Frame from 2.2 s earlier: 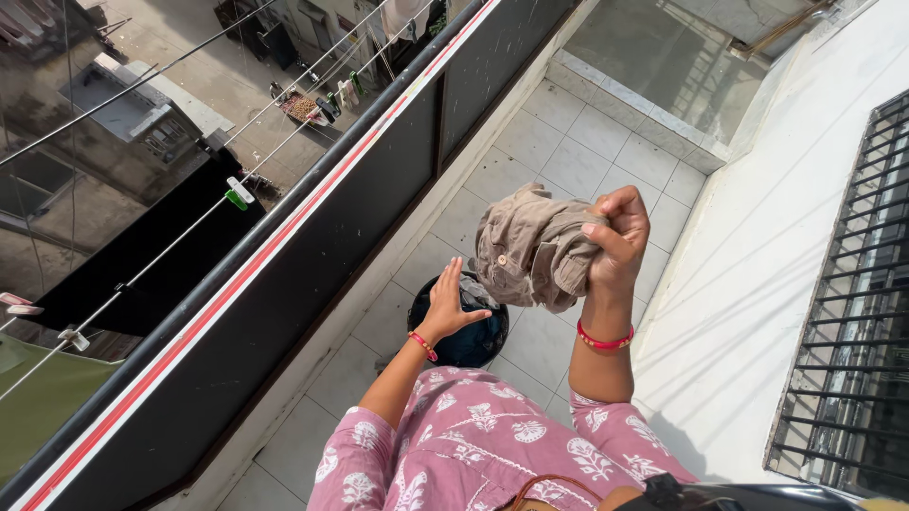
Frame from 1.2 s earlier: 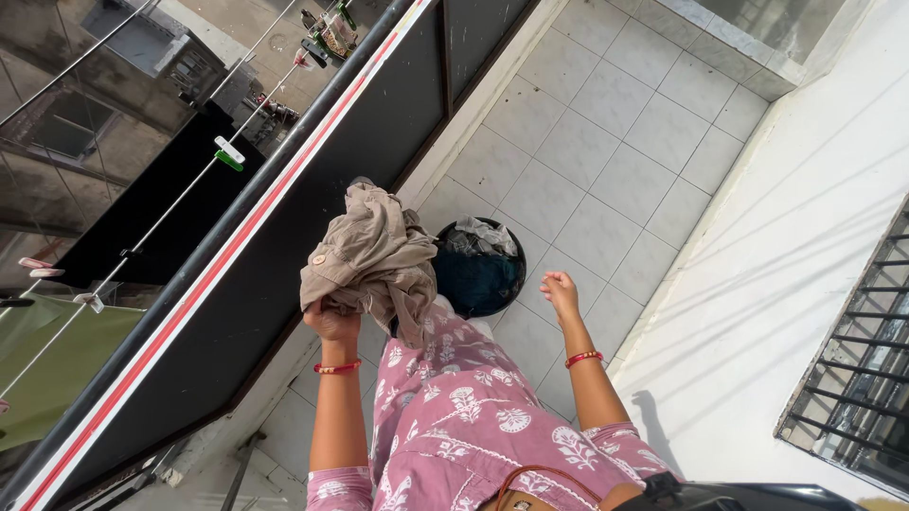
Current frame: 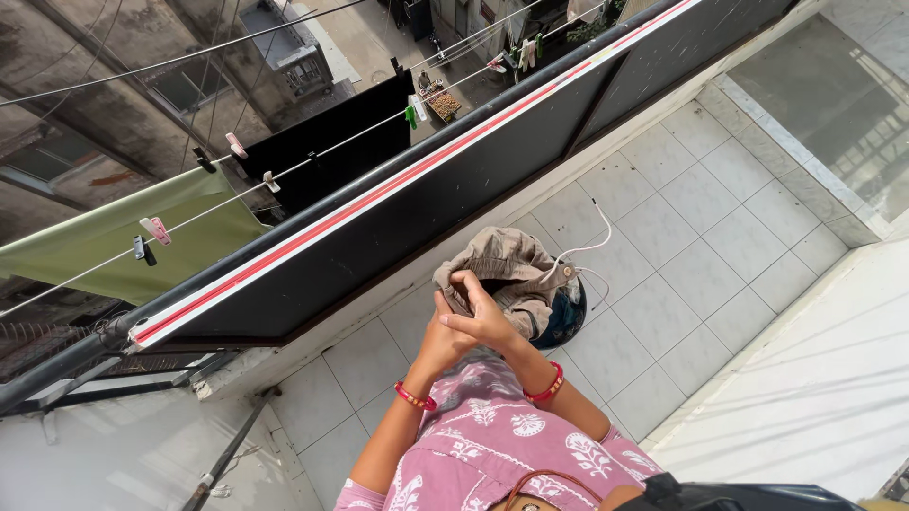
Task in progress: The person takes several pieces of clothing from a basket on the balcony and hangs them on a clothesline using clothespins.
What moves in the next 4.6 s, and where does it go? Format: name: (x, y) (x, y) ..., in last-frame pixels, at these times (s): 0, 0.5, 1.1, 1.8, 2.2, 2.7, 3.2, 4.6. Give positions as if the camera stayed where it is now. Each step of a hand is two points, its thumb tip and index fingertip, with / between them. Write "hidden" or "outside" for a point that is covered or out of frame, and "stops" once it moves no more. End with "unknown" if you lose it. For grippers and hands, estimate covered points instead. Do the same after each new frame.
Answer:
beige trousers: (504, 277) (461, 312) (422, 325) (448, 285) (452, 285) (393, 282) (337, 175) outside
left hand: (485, 328)/(454, 283) (439, 275)/(448, 282) (352, 346)/(339, 323) (379, 318)/(369, 294) (372, 289)/(376, 272) (262, 274)/(272, 257) (262, 189)/(250, 167) outside
right hand: (446, 318)/(447, 280) (479, 309)/(481, 282) (475, 252)/(464, 247) (518, 221)/(504, 204) (547, 242)/(540, 218) (502, 211)/(473, 191) (386, 125)/(380, 95) outside

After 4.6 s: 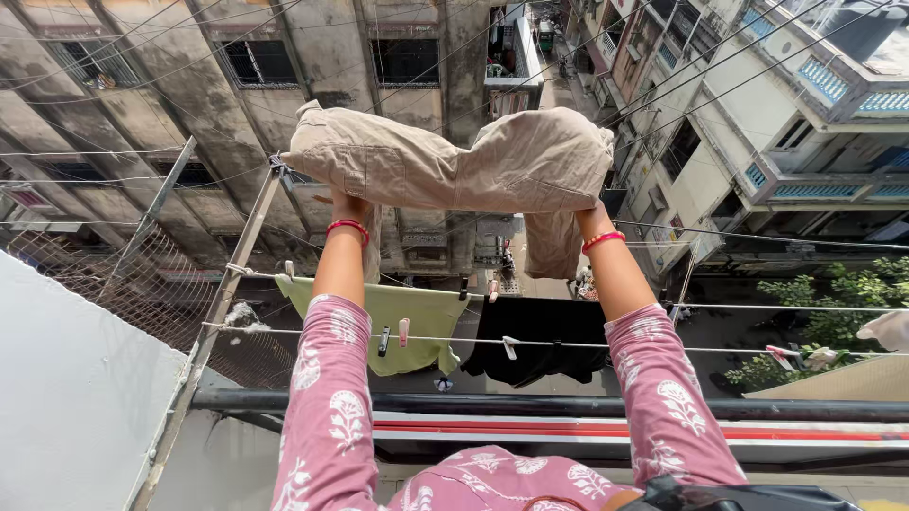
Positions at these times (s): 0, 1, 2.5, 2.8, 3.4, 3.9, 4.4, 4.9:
beige trousers: (457, 170) (465, 232) (459, 293) (455, 291) (446, 318) (451, 306) (450, 306) (448, 321)
black clothespin: (384, 341) (384, 341) (384, 341) (384, 341) (384, 341) (384, 341) (401, 424) (407, 345)
left hand: (384, 171)/(367, 142) (386, 225)/(379, 197) (411, 383)/(404, 399) (406, 405)/(406, 407) (410, 432)/(416, 388) (421, 440)/(417, 384) (404, 413)/(405, 386) (410, 343)/(409, 327)
right hand: (556, 158)/(563, 141) (528, 223)/(537, 213) (531, 301)/(543, 286) (534, 301)/(542, 285) (539, 299)/(542, 286) (540, 299)/(542, 290) (539, 299)/(542, 291) (546, 278)/(546, 275)

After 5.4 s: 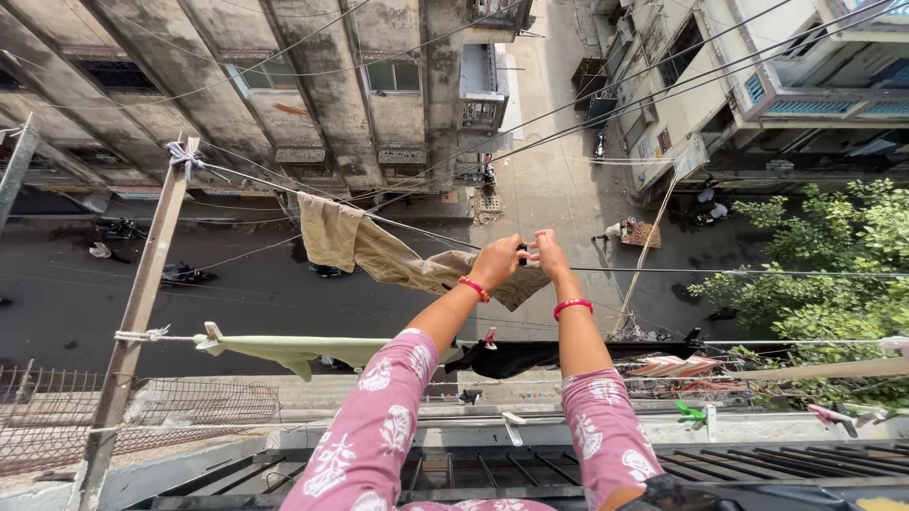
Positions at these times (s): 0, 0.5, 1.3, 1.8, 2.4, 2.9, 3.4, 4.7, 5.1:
beige trousers: (412, 258) (402, 271) (436, 261) (436, 261) (423, 270) (424, 236) (431, 264) (428, 249) (429, 261)
black clothespin: (523, 254) (524, 229) stops
pink clothespin: (372, 382) (372, 382) (372, 382) (372, 382) (372, 382) (372, 382) (392, 401) (311, 183) (307, 173)
left hand: (526, 252)/(518, 245) (519, 273)/(515, 232) (351, 223)/(330, 202) (338, 232)/(336, 246) (329, 157)/(326, 163) (325, 191)/(309, 181) (336, 211)/(337, 197) (296, 199)/(289, 184) (298, 205)/(287, 189)
right hand: (539, 230)/(535, 228) (528, 225)/(524, 223) (514, 202)/(517, 196) (384, 236)/(387, 238) (380, 184)/(394, 170) (398, 271)/(400, 259) (403, 410)/(413, 403) (322, 179)/(337, 177) (315, 211)/(327, 155)

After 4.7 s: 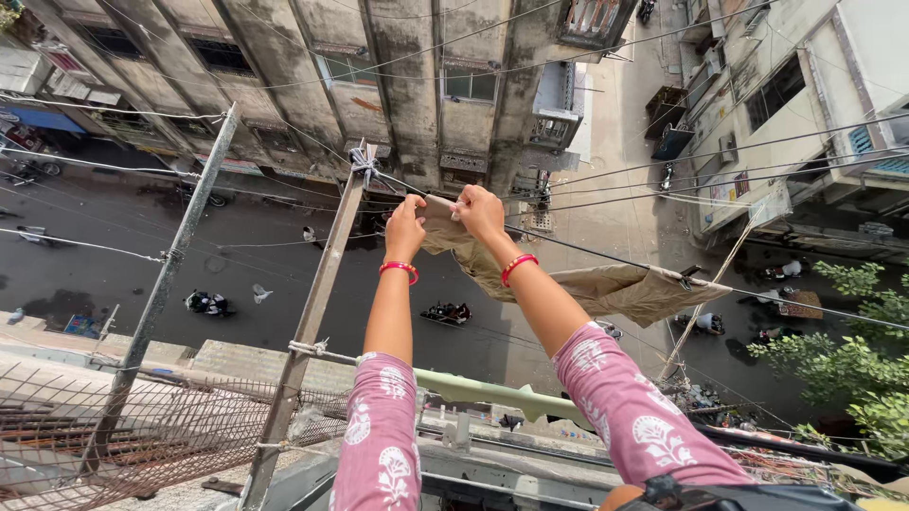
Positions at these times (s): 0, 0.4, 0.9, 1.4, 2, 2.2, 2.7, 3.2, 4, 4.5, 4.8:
beige trousers: (547, 281) (541, 294) (517, 285) (489, 258) (493, 273) (496, 278) (508, 278) (512, 271) (488, 293) (511, 269) (500, 261)
black clothespin: (689, 273) (689, 273) (668, 247) (671, 239) (723, 239) (730, 270) (720, 270) (744, 262) (685, 254) (664, 229) (664, 229)
left hand: (422, 219)/(419, 205) (418, 224)/(411, 208) (439, 236)/(427, 222) (618, 261)/(602, 240) (639, 288)/(616, 286) (663, 260)/(647, 263) (664, 241)/(664, 244) (656, 257)/(648, 260) (633, 274)/(619, 270) (562, 284)/(555, 278) (496, 296)/(490, 289)
right hand: (452, 203)/(465, 203) (436, 231)/(457, 180) (638, 247)/(657, 220) (641, 256)/(647, 221) (697, 244)/(700, 237) (719, 270)/(713, 265) (712, 265)/(700, 260) (730, 255)/(722, 252) (656, 258)/(663, 248) (690, 270)/(724, 226) (714, 293)/(726, 254)

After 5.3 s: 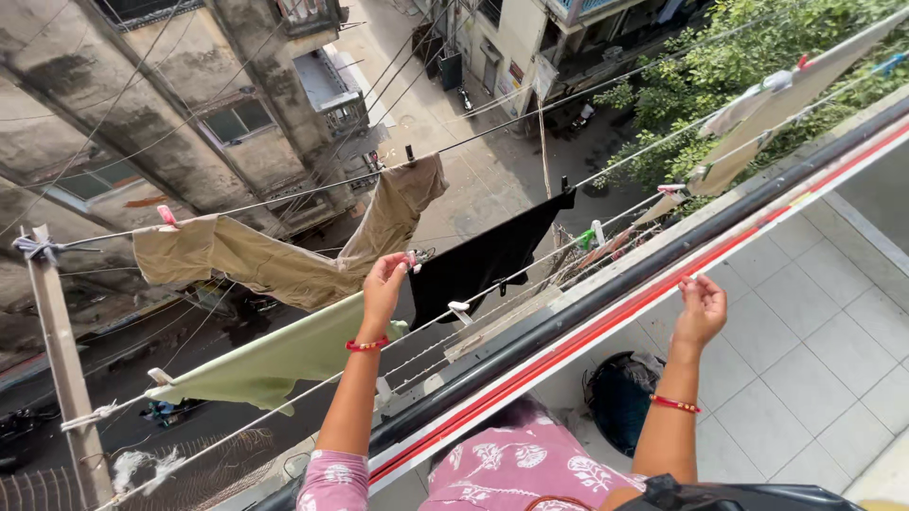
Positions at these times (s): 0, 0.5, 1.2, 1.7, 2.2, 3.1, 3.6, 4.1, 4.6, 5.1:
teal garment: (622, 407) (622, 407) (622, 407) (622, 407) (657, 472) outside outside outside outside outside
light grey cloth: hidden (559, 464) (559, 464) (559, 464) (569, 464) (740, 457) outside stops
left hand: (403, 265)/(405, 256) (583, 367)/(586, 357) (602, 487)/(609, 464) (584, 487)/(577, 476) (573, 493)/(568, 494) (646, 462)/(630, 439) (693, 489)/(680, 503) (713, 444)/(744, 448) outside/(866, 482) (853, 502)/(854, 448)
right hand: (690, 279)/(700, 272) outside/(803, 508) outside (623, 507)/(627, 498) (615, 472)/(626, 460) outside outside outside outside outside

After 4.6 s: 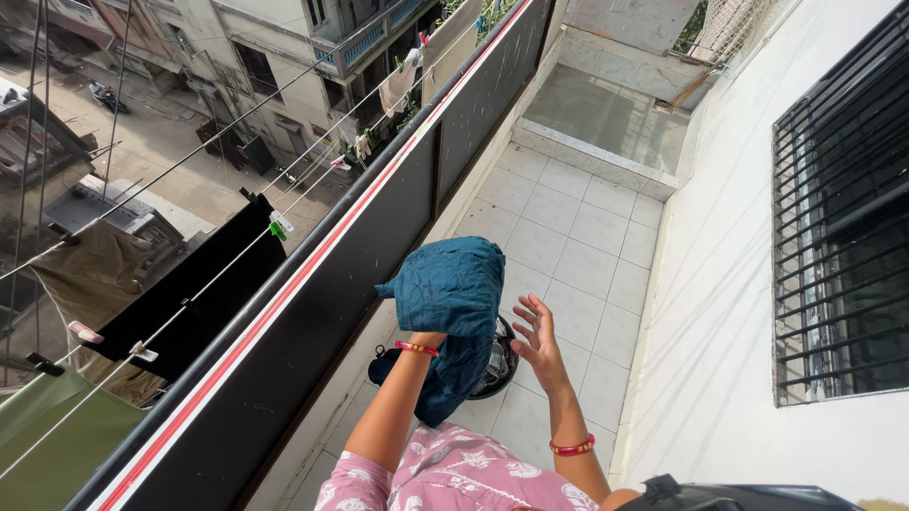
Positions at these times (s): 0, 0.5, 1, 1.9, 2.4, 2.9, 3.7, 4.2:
teal garment: (447, 312) (495, 318) (534, 305) (533, 257) (493, 233) (566, 192) outside outside
left hand: (472, 292)/(464, 264) (448, 279)/(425, 250) (391, 220)/(399, 221) (415, 141)/(409, 133) (373, 136)/(386, 148) (499, 179)/(460, 142) (289, 2)/outside outside
right hand: (511, 340)/(530, 293) (613, 273)/(607, 261) (732, 281)/(720, 264) (690, 283)/(692, 263) (674, 196)/(662, 188) (657, 196)/(685, 191) outside outside

